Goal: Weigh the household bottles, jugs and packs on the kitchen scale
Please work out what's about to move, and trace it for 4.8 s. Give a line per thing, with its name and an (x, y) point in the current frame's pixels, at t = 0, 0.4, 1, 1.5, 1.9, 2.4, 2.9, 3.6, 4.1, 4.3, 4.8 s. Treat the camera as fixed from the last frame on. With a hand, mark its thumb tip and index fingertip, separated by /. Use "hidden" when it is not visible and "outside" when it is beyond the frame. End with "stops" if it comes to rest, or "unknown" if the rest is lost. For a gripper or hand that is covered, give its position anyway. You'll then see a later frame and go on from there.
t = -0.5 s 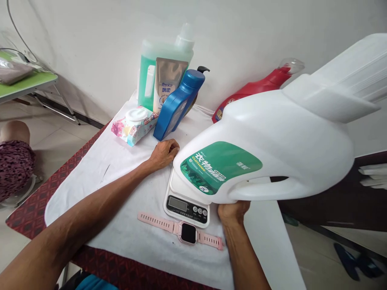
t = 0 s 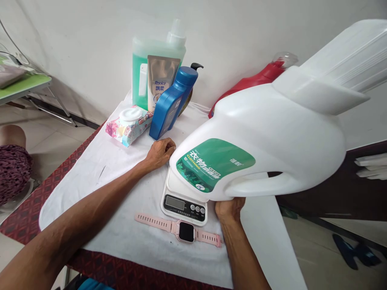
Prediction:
white jug with green label: (269, 137) (269, 137) (269, 137) (269, 137) (267, 134) (267, 134) (293, 114) (223, 88) (209, 75) stops
red OMO detergent jug: (254, 81) (254, 81) (254, 81) (254, 81) (254, 81) (254, 81) (254, 81) (254, 81) (254, 81) (254, 81) (246, 90)

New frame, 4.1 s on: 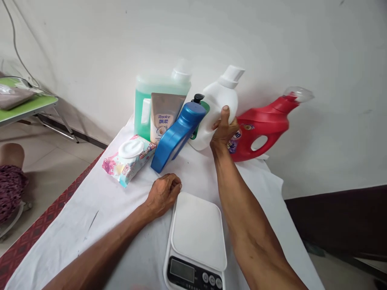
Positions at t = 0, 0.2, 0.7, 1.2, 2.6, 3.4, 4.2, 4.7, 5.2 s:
red OMO detergent jug: (261, 129) (261, 129) (262, 135) (350, 227) hidden (280, 210) (280, 210) (280, 210) (274, 212)
right hand: (225, 109)/(222, 118) (242, 116)/(256, 121) (260, 130)/(267, 143) (334, 207)/(375, 249) unknown

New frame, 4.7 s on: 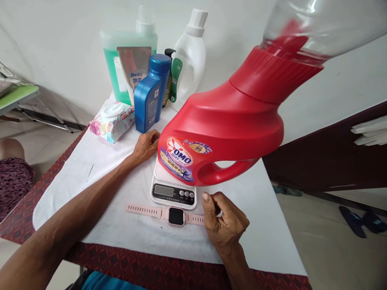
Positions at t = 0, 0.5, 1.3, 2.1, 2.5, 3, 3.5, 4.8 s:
red OMO detergent jug: (230, 126) (225, 130) (228, 129) (262, 106) (232, 81) (213, 74) (207, 70) (206, 65)
blue motor oil bottle: (151, 93) (151, 93) (151, 93) (151, 93) (151, 93) (151, 93) (151, 93) (162, 99)
right hand: (205, 194)/(209, 211) (216, 183)/(229, 165) (226, 154)/(239, 176) (279, 99)/(281, 133) (242, 71)/(242, 93) (228, 66)/(215, 88) (214, 68)/(214, 80) (163, 98)/(172, 99)

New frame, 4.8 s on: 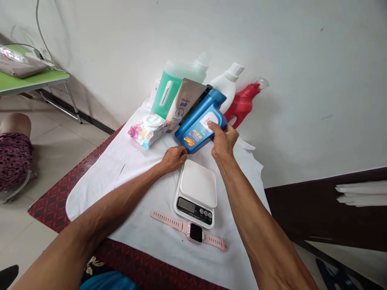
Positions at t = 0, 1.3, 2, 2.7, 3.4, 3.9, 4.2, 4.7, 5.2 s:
blue motor oil bottle: (201, 122) (237, 165) (237, 162) (237, 162) (237, 162) (237, 162) (237, 162) (239, 163) (254, 172)
right hand: (206, 123)/(211, 125) (283, 195)/(255, 187) (265, 200)/(244, 209) (248, 195)/(238, 210) (247, 195)/(238, 210) (255, 197)/(243, 199) (242, 195)/(247, 186) (222, 184)/(231, 177) (240, 188)/(245, 184)

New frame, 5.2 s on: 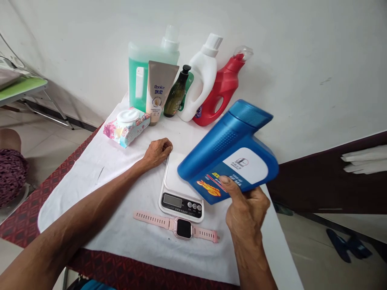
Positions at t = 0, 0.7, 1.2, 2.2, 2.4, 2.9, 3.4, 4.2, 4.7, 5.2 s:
red OMO detergent jug: (222, 89) (222, 89) (222, 89) (223, 87) (222, 87) (243, 118) (287, 150) (232, 147) (242, 146) (242, 146)
blue motor oil bottle: (229, 157) (266, 130) (247, 109) (241, 95) stops
right hand: (222, 176)/(229, 170) (255, 140)/(262, 147) (238, 121)/(246, 125) (224, 98)/(222, 103) (215, 91)/(221, 100) (241, 125)/(252, 140) (345, 160)/(348, 200) (236, 170)/(247, 199) (294, 186)/(256, 196) (285, 185)/(262, 208)

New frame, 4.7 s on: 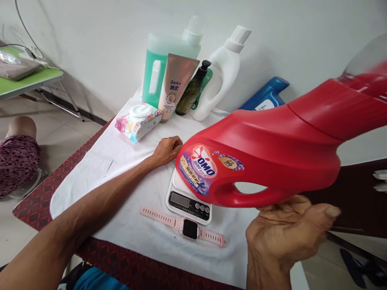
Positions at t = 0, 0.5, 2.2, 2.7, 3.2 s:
right hand: (331, 203)/(278, 207) (316, 199)/(283, 221) (298, 193)/(270, 212) (265, 193)/(248, 190) (260, 180)/(266, 205)

